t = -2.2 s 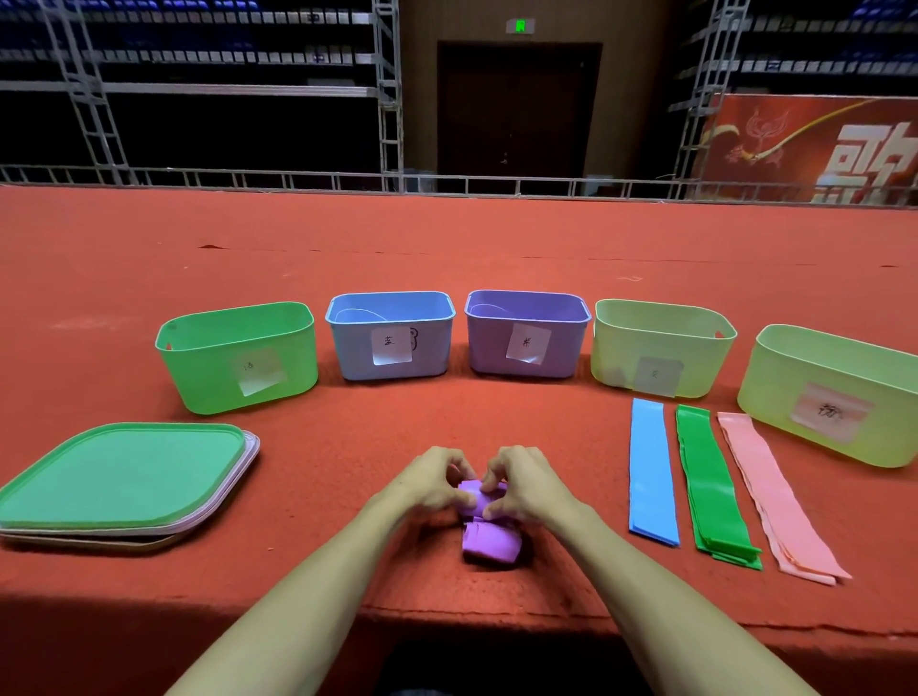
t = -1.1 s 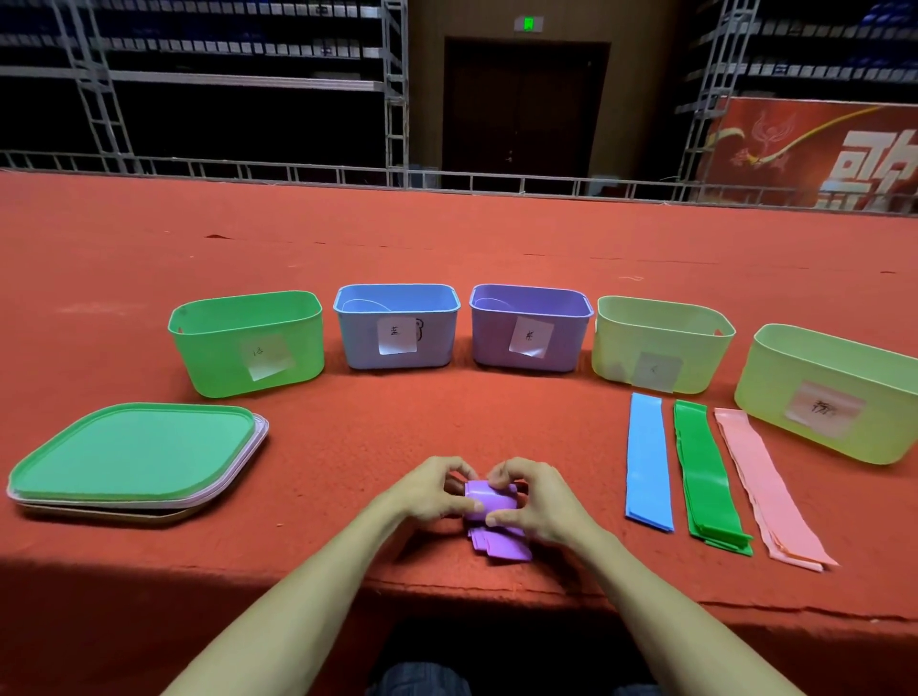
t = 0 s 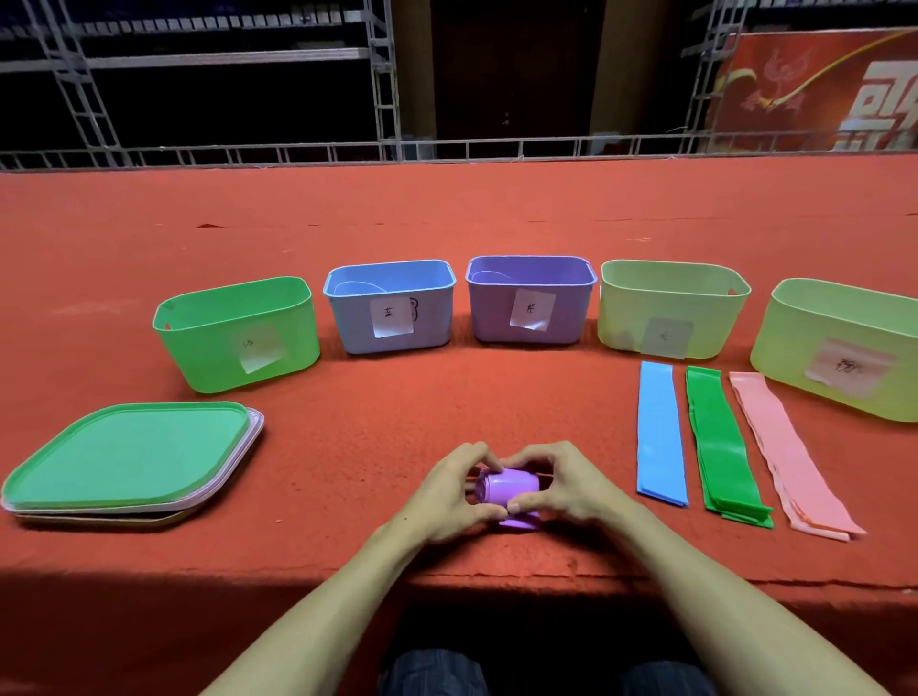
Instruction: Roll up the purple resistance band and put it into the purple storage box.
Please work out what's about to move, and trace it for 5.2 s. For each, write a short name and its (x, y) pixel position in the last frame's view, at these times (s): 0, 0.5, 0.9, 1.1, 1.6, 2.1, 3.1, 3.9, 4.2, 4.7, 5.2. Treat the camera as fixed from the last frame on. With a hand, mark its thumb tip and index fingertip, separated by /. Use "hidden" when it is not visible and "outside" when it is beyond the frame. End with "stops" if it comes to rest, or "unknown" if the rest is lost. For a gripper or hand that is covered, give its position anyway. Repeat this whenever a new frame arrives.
purple resistance band: (509, 494) (510, 501) (513, 502) (513, 495) (515, 466) (518, 473) (517, 476) (522, 456) (531, 394) (541, 282) (534, 247)
left hand: (505, 511)/(500, 476) (507, 517)/(495, 485) (508, 527)/(499, 486) (507, 518)/(498, 479) (517, 486)/(503, 455) (507, 494)/(505, 458) (502, 499)/(509, 457) (506, 474)/(513, 436) (514, 418)/(522, 384) (528, 303)/(534, 273) (522, 266)/(527, 240)
right hand: (508, 507)/(502, 472) (512, 529)/(508, 486) (513, 518)/(501, 480) (513, 512)/(503, 474) (511, 486)/(509, 449) (515, 500)/(515, 456) (525, 498)/(518, 455) (531, 477)/(523, 439) (536, 419)/(533, 383) (541, 305)/(542, 273) (537, 266)/(535, 241)

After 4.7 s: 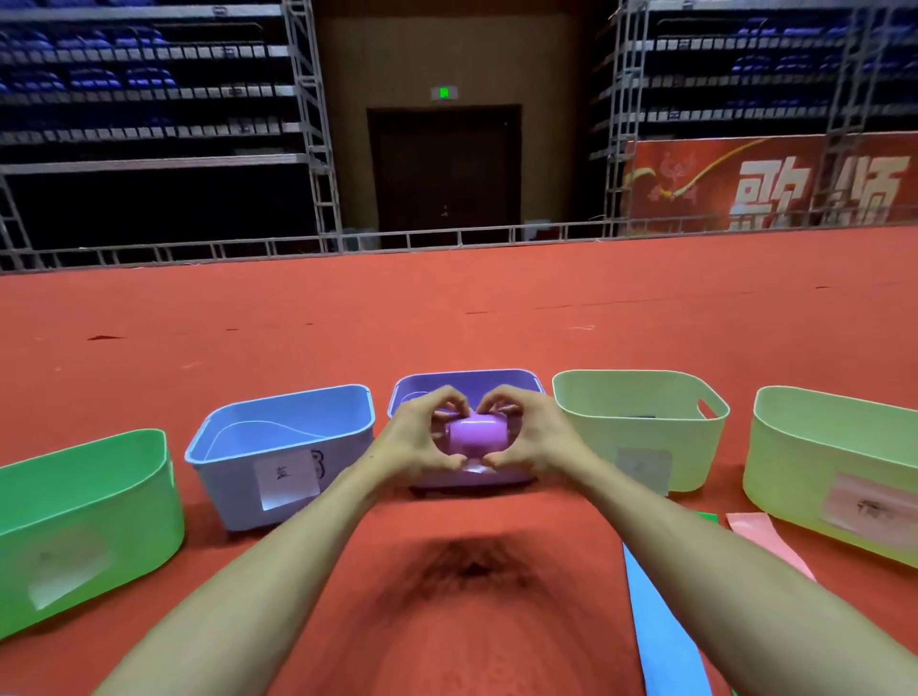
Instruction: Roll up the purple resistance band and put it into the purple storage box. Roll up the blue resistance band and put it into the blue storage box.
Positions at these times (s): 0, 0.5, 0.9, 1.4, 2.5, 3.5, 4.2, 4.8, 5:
purple resistance band: (478, 435) (469, 377) (470, 389) (444, 410) stops
blue resistance band: (666, 631) (666, 631) (666, 631) (666, 631) (636, 628) (648, 626) (626, 542) (495, 604) (470, 644)
left hand: (465, 461)/(468, 420) (456, 395)/(459, 364) (460, 410)/(460, 379) (473, 403)/(475, 388) outside/(679, 692) outside/(676, 695) outside/(671, 682) outside outside
right hand: (483, 463)/(479, 419) (475, 395)/(469, 364) (473, 409)/(469, 377) (480, 403)/(483, 377) (652, 558)/(651, 526) (664, 515)/(647, 516) (672, 437)/(654, 418) (487, 496)/(472, 484) (457, 529)/(442, 519)

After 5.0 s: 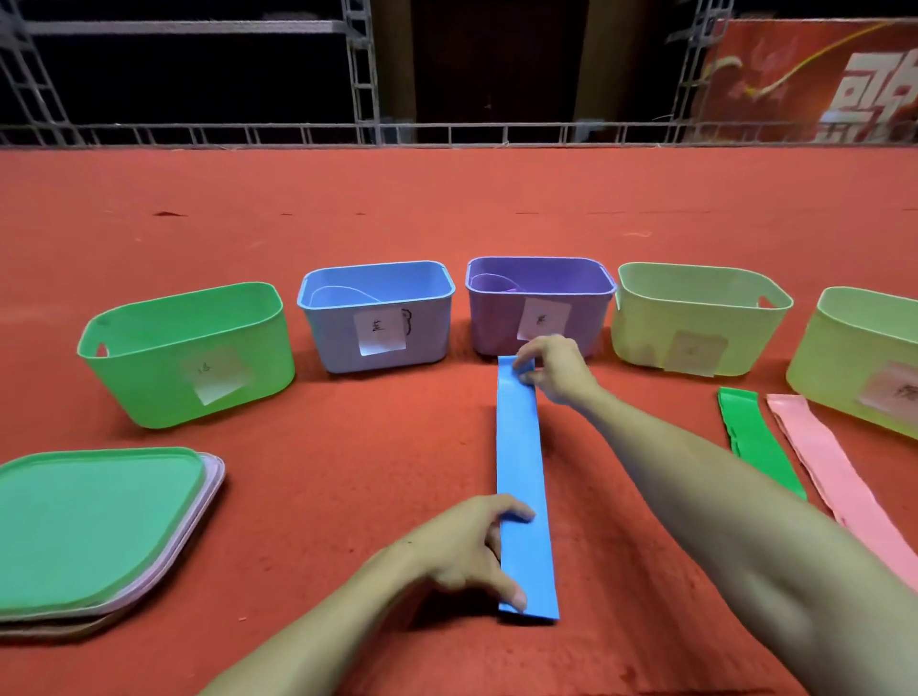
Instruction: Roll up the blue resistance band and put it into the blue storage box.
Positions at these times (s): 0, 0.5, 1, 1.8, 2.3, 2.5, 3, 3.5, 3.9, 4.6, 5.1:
blue resistance band: (522, 478) (511, 494) (509, 518) (509, 501) (509, 501) (510, 498) (510, 500) (509, 498) (509, 500) (510, 501) (510, 508)
left hand: (525, 600)/(532, 507) (520, 600)/(527, 514) (482, 395)/(486, 386) (487, 394)/(496, 391) (487, 398)/(495, 393) (487, 398)/(495, 392) (493, 400)/(497, 395) (492, 391)/(496, 395) (492, 396)/(497, 395) (499, 401)/(498, 399) (493, 411)/(495, 404)
right hand: (530, 380)/(518, 372) (506, 404)/(498, 395) (503, 407)/(491, 397) (504, 403)/(497, 388) (506, 390)/(498, 383) (505, 391)/(497, 389) (505, 401)/(501, 394) (508, 406)/(503, 406) (502, 397)/(501, 401) (495, 400)/(496, 397) (497, 412)/(500, 408)

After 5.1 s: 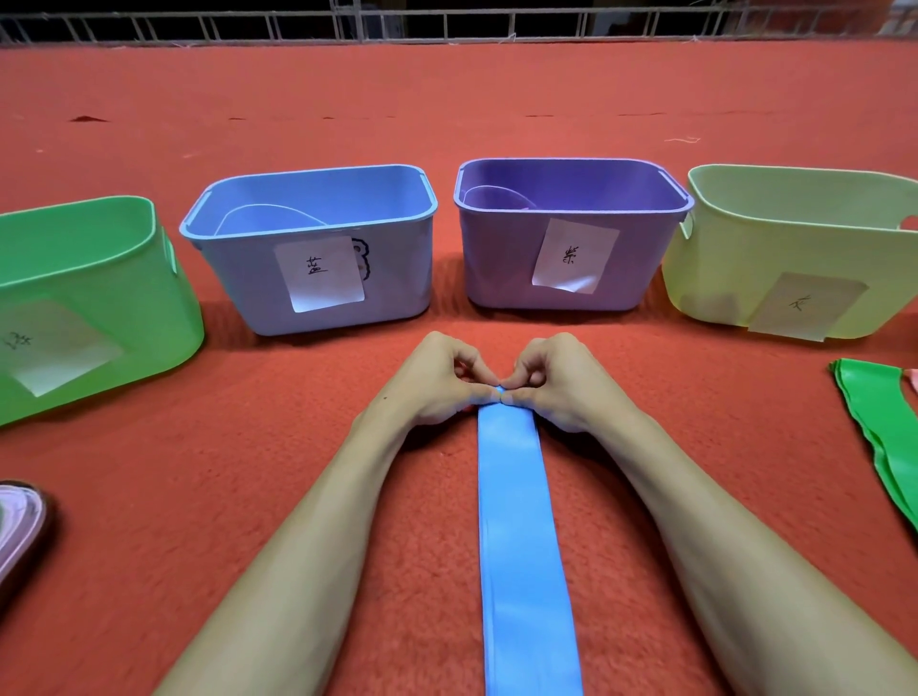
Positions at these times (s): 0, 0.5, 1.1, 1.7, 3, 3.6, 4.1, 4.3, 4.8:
blue resistance band: (519, 542) (522, 551) (516, 567) (517, 566) (513, 570) (517, 573) (519, 581) stops
left hand: (495, 395)/(498, 388) (495, 397)/(493, 392) (490, 399)/(493, 395) (491, 417)/(498, 408) (494, 426)/(490, 407) (508, 460)/(511, 447) (511, 466)/(518, 456) (506, 476)/(509, 466) (492, 471)/(496, 462)
right hand: (501, 397)/(506, 392) (501, 390)/(506, 394) (496, 400)/(500, 393) (502, 407)/(500, 400) (509, 442)/(507, 422) (509, 443)/(506, 428) (508, 461)/(510, 442) (518, 455)/(513, 446) (515, 480)/(515, 459)

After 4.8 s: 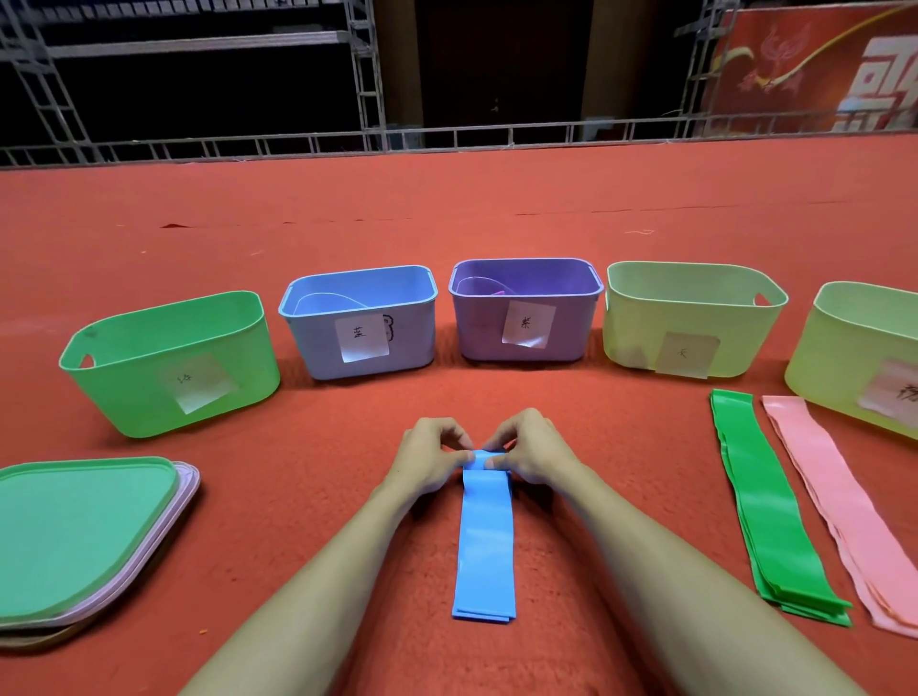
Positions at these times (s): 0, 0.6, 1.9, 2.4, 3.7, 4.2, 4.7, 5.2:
blue resistance band: (486, 531) (487, 535) (489, 544) (489, 546) (493, 558) (496, 557) (497, 564) (496, 534)
left hand: (469, 458)/(470, 450) (474, 477)/(478, 468) (468, 485)/(473, 481) (476, 498)/(478, 488) (470, 519)/(481, 514) (475, 526)/(471, 510) (482, 537)/(486, 520) (485, 515)/(491, 493)
right hand: (484, 464)/(484, 452) (490, 463)/(488, 463) (492, 491)/(489, 478) (493, 494)/(490, 484) (491, 518)/(486, 502) (493, 517)/(488, 505) (498, 538)/(493, 515) (503, 514)/(496, 492)

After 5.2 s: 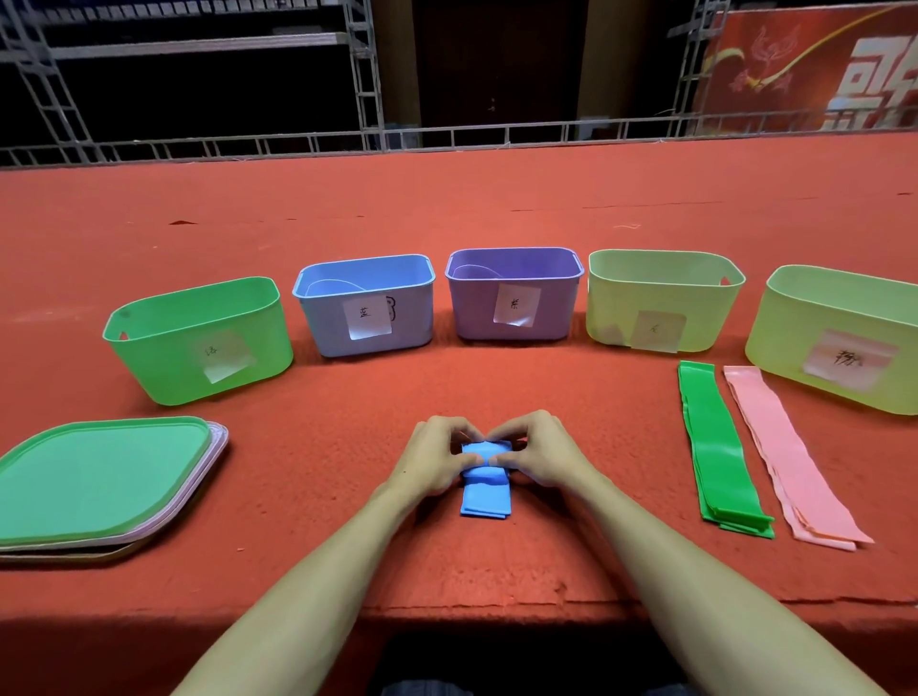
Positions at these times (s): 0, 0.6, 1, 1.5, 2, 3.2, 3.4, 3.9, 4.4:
blue resistance band: (486, 478) (486, 479) (486, 479) (487, 483) (486, 489) (488, 507) (488, 511) stops
left hand: (476, 462)/(482, 444) (476, 464)/(485, 450) (473, 474)/(482, 459) (473, 472)/(481, 459) (478, 497)/(478, 477) (488, 524)/(483, 498) (484, 536)/(476, 495) (476, 541)/(477, 500) (471, 535)/(476, 503)
right hand: (492, 460)/(486, 443) (491, 463)/(485, 452) (491, 460)/(488, 456) (488, 481)/(487, 462) (485, 495)/(489, 479) (492, 534)/(493, 496) (492, 539)/(495, 501) (495, 546)/(494, 504) (498, 537)/(493, 502)

